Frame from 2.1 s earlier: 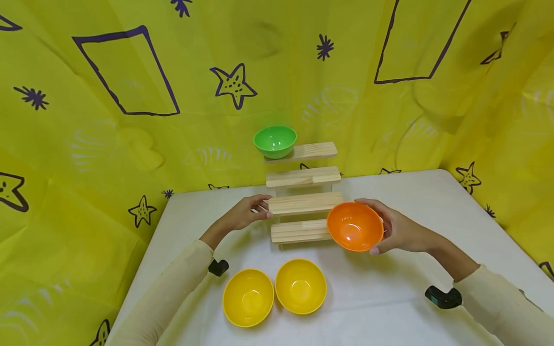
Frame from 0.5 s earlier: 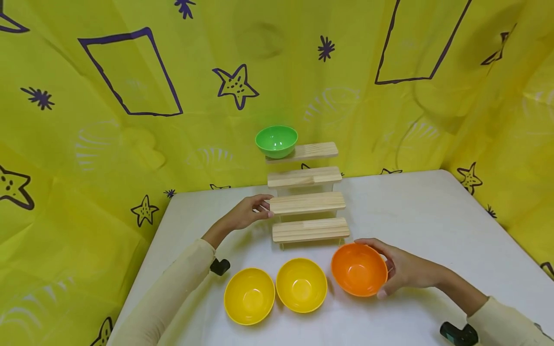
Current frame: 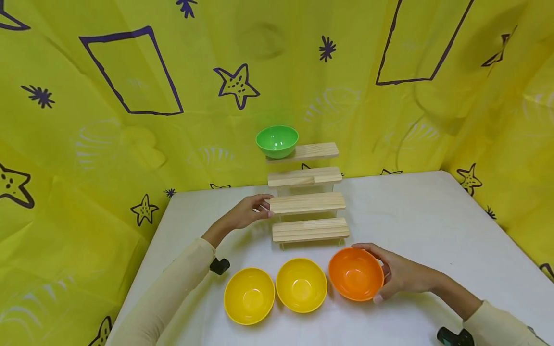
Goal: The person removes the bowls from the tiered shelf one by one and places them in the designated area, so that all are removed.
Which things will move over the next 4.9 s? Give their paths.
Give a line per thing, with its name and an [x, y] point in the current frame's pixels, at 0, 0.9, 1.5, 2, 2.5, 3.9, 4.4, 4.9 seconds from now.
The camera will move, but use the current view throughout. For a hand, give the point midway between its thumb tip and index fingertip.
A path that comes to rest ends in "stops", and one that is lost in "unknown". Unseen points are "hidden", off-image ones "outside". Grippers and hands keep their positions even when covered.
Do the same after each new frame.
right hand: [367, 271] [366, 278] [366, 278] [371, 274] [374, 250] [333, 179] [320, 155] [313, 141]

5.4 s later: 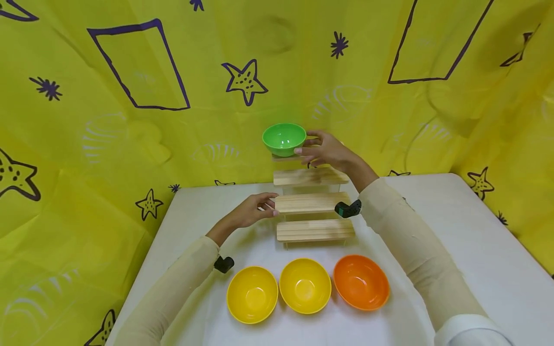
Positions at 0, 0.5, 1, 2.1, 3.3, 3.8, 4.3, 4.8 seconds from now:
green plastic bowl: [284, 139] [285, 139] [285, 139] [286, 141] [301, 151] [310, 154] [319, 157] [327, 165]
right hand: [305, 140] [299, 137] [296, 133] [296, 140] [311, 150] [320, 154] [329, 157] [338, 165]

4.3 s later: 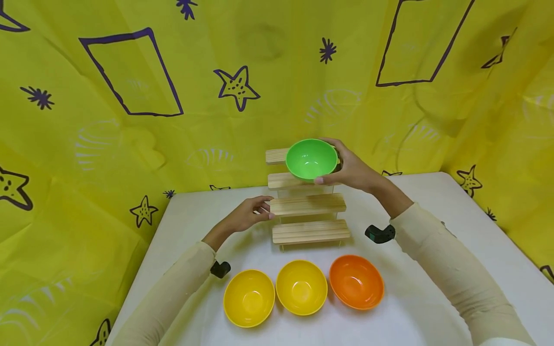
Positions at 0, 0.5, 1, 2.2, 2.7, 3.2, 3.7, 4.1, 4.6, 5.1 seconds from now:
green plastic bowl: [312, 160] [320, 167] [329, 178] [353, 205] [365, 215] [380, 225] [391, 233] [397, 242] [404, 253] [409, 262]
right hand: [322, 160] [331, 167] [341, 177] [364, 206] [376, 216] [392, 226] [404, 234] [410, 243] [417, 252] [422, 261]

